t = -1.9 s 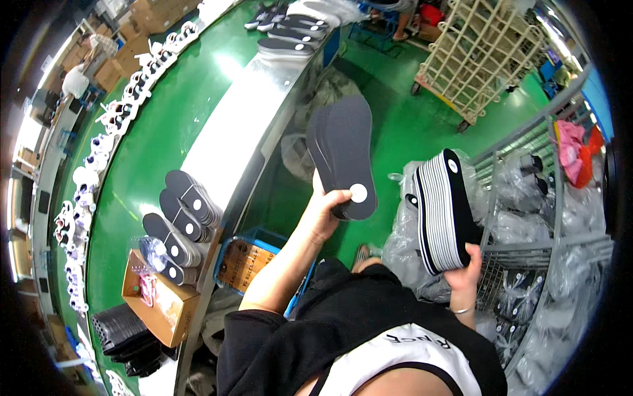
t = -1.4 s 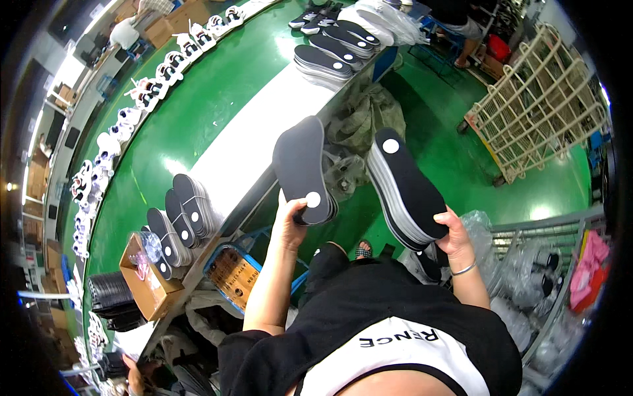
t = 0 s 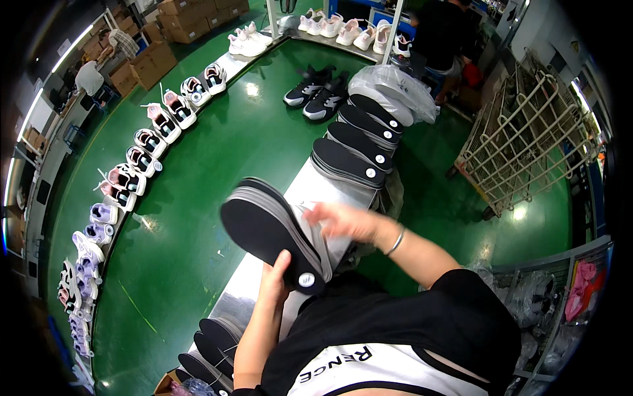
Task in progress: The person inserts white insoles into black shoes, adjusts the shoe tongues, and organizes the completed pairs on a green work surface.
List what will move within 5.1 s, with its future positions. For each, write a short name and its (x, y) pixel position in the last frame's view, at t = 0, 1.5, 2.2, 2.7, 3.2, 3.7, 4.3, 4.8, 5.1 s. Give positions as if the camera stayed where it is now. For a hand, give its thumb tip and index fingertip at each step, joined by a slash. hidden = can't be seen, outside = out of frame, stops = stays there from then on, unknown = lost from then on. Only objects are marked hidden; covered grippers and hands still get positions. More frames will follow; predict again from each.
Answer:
stack of black insoles: (272, 233) (279, 253) (320, 219) (311, 213) stops
stack of black insoles: (321, 238) (323, 210) (333, 196) (331, 186) stops
black and grey sneaker: (308, 87) (308, 87) (308, 87) (308, 87) (308, 100) (244, 109) (246, 283) (232, 287) (243, 281)
black and grey sneaker: (327, 99) (327, 99) (327, 99) (327, 99) (331, 113) (262, 122) (246, 253) stops
left hand: (292, 255)/(291, 236) (270, 268)/(249, 259) (327, 227)/(301, 233) (288, 252)/(265, 248) (308, 246)/(282, 242) (303, 234)/(276, 230) (275, 285)/(252, 291) (259, 290)/(246, 279) (268, 278)/(249, 271)
right hand: (317, 241)/(304, 206) (334, 218)/(332, 211) (346, 205)/(341, 198) (345, 131)/(347, 134) (329, 93)/(320, 88) (267, 103)/(258, 99) (277, 274)/(278, 265) (285, 296)/(280, 285) (311, 219)/(313, 204)

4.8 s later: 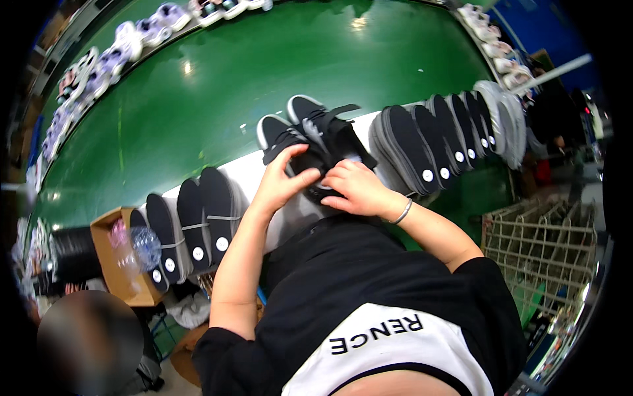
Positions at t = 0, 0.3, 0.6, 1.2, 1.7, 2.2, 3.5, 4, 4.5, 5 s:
black and grey sneaker: (287, 150) (297, 153) (303, 161) (298, 161) (298, 163) (298, 163) (300, 165) (292, 162) stops
single black insole: hidden hidden (408, 142) (324, 183) (320, 178) (322, 188) (312, 181) (312, 181) (312, 181) hidden
small clear plastic film: hidden hidden hidden hidden hidden hidden (319, 145) (242, 171) hidden hidden
left hand: (313, 173)/(303, 154) (320, 170)/(311, 148) (308, 142)/(303, 139) (302, 134)/(303, 136) (301, 134)/(300, 134) (296, 137)/(299, 136) (292, 137)/(291, 134) (233, 178)/(232, 168) (236, 175)/(217, 153) (351, 150)/(348, 133)
right hand: (330, 198)/(331, 184) (396, 150)/(408, 138) (402, 154)/(414, 142) (322, 176)/(326, 172) (335, 180)/(335, 177) (323, 176)/(322, 174) (329, 148)/(331, 158) (357, 157)/(356, 149) (379, 160)/(384, 147) (426, 145)/(439, 144)

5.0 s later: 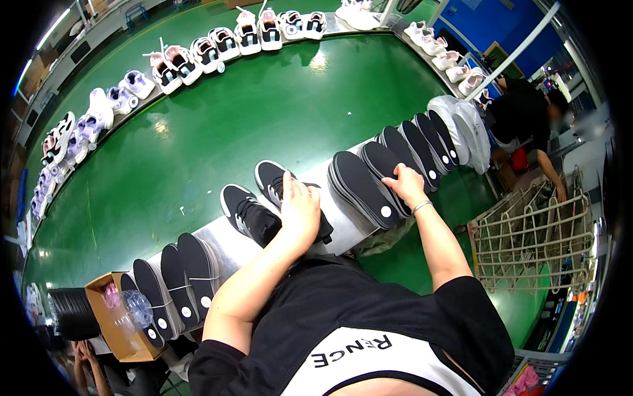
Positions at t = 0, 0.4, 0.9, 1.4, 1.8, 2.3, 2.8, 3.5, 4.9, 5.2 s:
black and grey sneaker: (287, 195) (303, 202) (305, 212) (308, 213) (309, 212) (310, 212) (312, 212) (314, 210) (312, 218) (315, 217)
single black insole: (389, 171) (370, 204) (343, 232) (329, 218) (328, 220) (329, 217) (330, 214) (328, 215) (332, 226) (334, 225)
right hand: (384, 179)/(398, 174) (367, 200)/(368, 210) (330, 223)/(336, 218) (346, 226)/(346, 224) (338, 225)/(338, 224) (342, 225)/(343, 224) (350, 241)/(339, 228) (337, 236)/(330, 231) (354, 241)/(341, 228) (355, 245)/(348, 241)

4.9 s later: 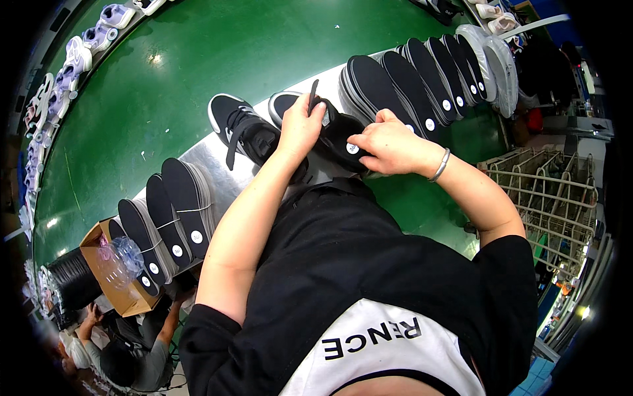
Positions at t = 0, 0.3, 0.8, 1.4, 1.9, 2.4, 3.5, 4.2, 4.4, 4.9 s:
black and grey sneaker: (249, 134) (249, 134) (249, 134) (249, 134) (249, 134) (249, 134) (262, 138) (234, 122) (189, 98) (157, 111)
black and grey sneaker: (322, 131) (325, 130) (328, 133) (324, 133) (326, 116) (337, 124) (322, 124) (288, 131) (238, 93) (194, 86)
single black insole: (346, 142) (347, 141) (348, 149) (340, 148) hidden hidden (335, 144) (301, 149) hidden hidden
small clear plastic film: hidden hidden (334, 122) (338, 119) (339, 137) hidden hidden hidden hidden hidden
left hand: (323, 104)/(318, 100) (325, 105)/(321, 100) (326, 102)/(330, 107) (316, 104)/(315, 103) (332, 137)/(334, 133) (149, 193)/(147, 186) (252, 108)/(250, 120) (274, 140)/(252, 116) (217, 110)/(201, 96) (331, 143)/(324, 117)
right hand: (372, 163)/(357, 145) (370, 167)/(362, 162) (339, 127)/(338, 133) (353, 124)/(351, 130) (347, 147)/(343, 145) (358, 141)/(353, 121) (346, 136)/(342, 118) (315, 129)/(315, 112) (495, 153)/(361, 128) unknown

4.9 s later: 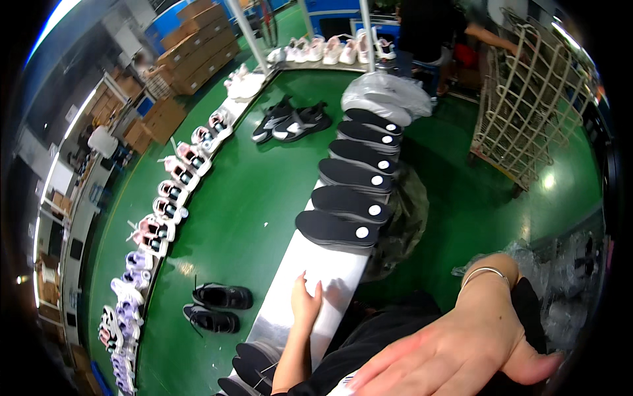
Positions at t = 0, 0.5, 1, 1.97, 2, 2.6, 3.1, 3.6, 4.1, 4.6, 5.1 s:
left hand: (320, 283)/(304, 272) (357, 342)/(354, 344) (376, 330)/(374, 333) (427, 314)/(427, 314) (429, 312)/(431, 311) (469, 360)/(463, 358) unknown
right hand: (551, 359)/outside (477, 338)/(475, 342) (491, 319)/(488, 321) unknown

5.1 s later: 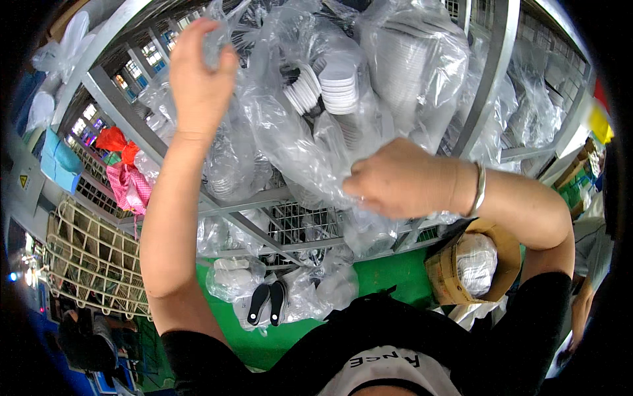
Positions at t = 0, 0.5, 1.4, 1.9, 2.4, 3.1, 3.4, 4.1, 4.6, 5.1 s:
small clear bag of insoles: (228, 144) (216, 133) (216, 133) (216, 133) (216, 133) (216, 133) (216, 133) (216, 133) hidden hidden
large clear bag of white insoles: (316, 129) (339, 129) (324, 152) (324, 159) (324, 149) (343, 147) (322, 153) (335, 147) (337, 128) (337, 128)
stack of white insoles: (303, 89) (306, 92) (267, 86) (298, 90) (314, 81) (309, 90) (289, 95) (296, 96) hidden hidden
clear bag of grey insoles: (373, 233) (373, 233) (373, 233) (373, 233) (373, 233) (373, 233) (373, 233) (373, 233) (373, 233) (377, 211)
left hand: (230, 43)/(211, 22) (330, 73)/(300, 71) (240, 92)/(258, 86) (279, 115)/(279, 108) (253, 121)/(260, 122) (291, 109)/(294, 106) (252, 116)/(267, 107) (277, 89)/(297, 81) (272, 188)/(236, 160) (355, 200)/(349, 188)
right hand: (374, 201)/(371, 193) (416, 199)/(433, 180) (295, 107)/(307, 107) (289, 78)/(287, 92) (307, 67)/(300, 76) (312, 79)/(304, 84) (290, 79)/(284, 84) (287, 77)/(282, 86) (473, 181)/(455, 177) (386, 209)/(397, 202)

